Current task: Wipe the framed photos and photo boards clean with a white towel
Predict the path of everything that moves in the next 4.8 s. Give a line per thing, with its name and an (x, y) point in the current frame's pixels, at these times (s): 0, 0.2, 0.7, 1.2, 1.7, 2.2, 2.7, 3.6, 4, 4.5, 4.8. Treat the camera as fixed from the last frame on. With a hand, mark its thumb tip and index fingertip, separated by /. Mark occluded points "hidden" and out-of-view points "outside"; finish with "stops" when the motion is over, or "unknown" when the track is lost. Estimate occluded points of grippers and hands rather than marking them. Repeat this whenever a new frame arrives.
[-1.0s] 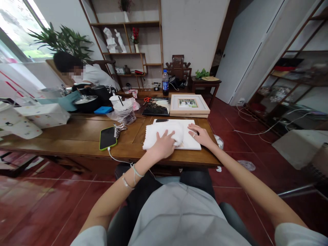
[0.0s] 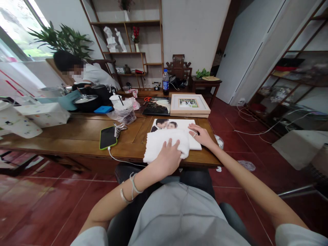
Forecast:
folded white towel: (166, 144) (165, 133) (162, 120) (171, 142) (164, 120) (170, 140) (168, 124) (171, 142) (172, 123) (171, 127) (170, 144)
left hand: (180, 156)/(180, 153) (177, 145)/(178, 142) (175, 128)/(174, 126) (185, 156)/(185, 154) (177, 128)/(175, 126) (183, 152)/(183, 149) (180, 134)/(179, 132) (184, 154)/(183, 151) (184, 133)/(183, 130) (184, 136)/(183, 134) (187, 152)/(185, 149)

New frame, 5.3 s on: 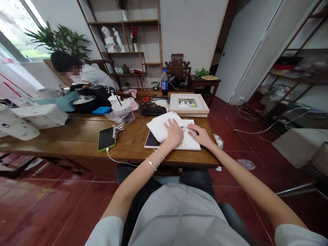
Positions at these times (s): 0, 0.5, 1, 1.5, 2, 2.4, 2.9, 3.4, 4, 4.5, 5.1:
folded white towel: (165, 126) (176, 147) (162, 127) (159, 132) (156, 129) (153, 125) (154, 138) (149, 127) (157, 139) (155, 122) (162, 130)
left hand: (181, 131)/(179, 128) (193, 157)/(191, 149) (177, 136)/(175, 134) (171, 142)/(173, 139) (168, 139)/(169, 136) (164, 134)/(165, 131) (166, 148)/(167, 147) (161, 135)/(160, 134) (169, 151)/(172, 147) (167, 129)/(167, 127) (176, 140)/(176, 138)

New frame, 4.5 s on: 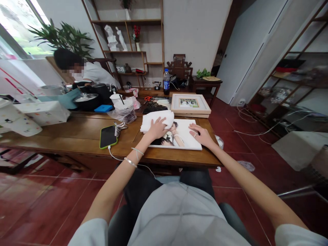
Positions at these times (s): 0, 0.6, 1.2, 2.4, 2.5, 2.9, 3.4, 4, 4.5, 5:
folded white towel: (157, 121) (165, 129) (165, 121) (166, 138) (166, 137) (167, 135) (146, 126) (154, 129) stops
white wedding photo board with gold stand: (175, 134) (175, 134) (175, 134) (175, 133) (174, 134) (174, 133) (192, 132) (201, 121) (176, 121) (198, 128)
left hand: (168, 129)/(168, 126) (177, 139)/(177, 138) (177, 129)/(176, 127) (178, 151)/(182, 145) (178, 151)/(182, 144) (177, 149)/(179, 149) (157, 135)/(157, 138) (186, 141)/(194, 126) (178, 134)/(176, 133) (173, 144)/(175, 141)
right hand: (190, 132)/(187, 128) (191, 132)/(187, 128) (191, 132)/(187, 128) (196, 132)/(200, 126) (196, 135)/(199, 130) (191, 141)/(192, 135) (212, 135)/(209, 127) (223, 113)/(214, 111) (207, 129)/(209, 126) (221, 127)/(217, 128)

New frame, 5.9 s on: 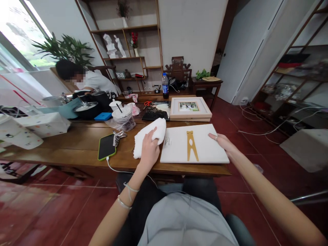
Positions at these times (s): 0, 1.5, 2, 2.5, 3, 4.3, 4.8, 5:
folded white towel: (150, 137) (155, 130) (159, 141) (157, 140) (158, 137) (168, 155) (167, 130) (169, 131)
left hand: (155, 145)/(161, 142) (160, 136)/(164, 135) (167, 150)/(170, 149) (168, 147)/(169, 147) (171, 141)/(169, 142) (183, 165)/(183, 162) (182, 135)/(180, 132) (182, 138)/(182, 135)

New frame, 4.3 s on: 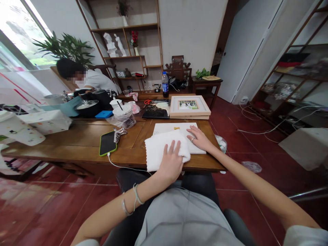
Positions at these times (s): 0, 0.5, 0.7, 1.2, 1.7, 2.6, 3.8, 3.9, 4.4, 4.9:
folded white towel: (167, 149) (166, 126) (168, 127) (172, 146) (169, 126) (168, 143) (174, 137) (173, 129) (177, 126) (151, 128)
left hand: (182, 160)/(182, 158) (181, 131)/(180, 129) (182, 134)/(182, 132) (187, 158)/(187, 155) (183, 131)/(183, 129) (183, 152)/(184, 149) (191, 144)/(190, 139) (189, 136)/(187, 133) (193, 127)/(188, 128) (165, 130)/(163, 132)

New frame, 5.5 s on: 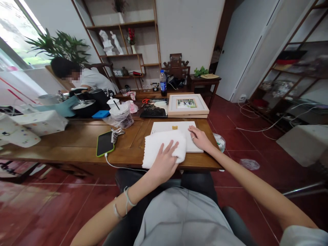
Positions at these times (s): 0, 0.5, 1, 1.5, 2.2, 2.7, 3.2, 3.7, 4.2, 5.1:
folded white towel: (164, 148) (154, 125) (151, 151) (151, 126) (155, 148) (156, 125) (166, 146) (165, 124) (172, 148) (173, 132)
left hand: (177, 161)/(177, 161) (169, 130)/(167, 129) (163, 162)/(164, 164) (164, 133)/(162, 132) (169, 156)/(169, 154) (169, 131)/(167, 130) (180, 161)/(180, 159) (178, 131)/(178, 128) (185, 162)/(185, 160) (185, 141)/(186, 138)

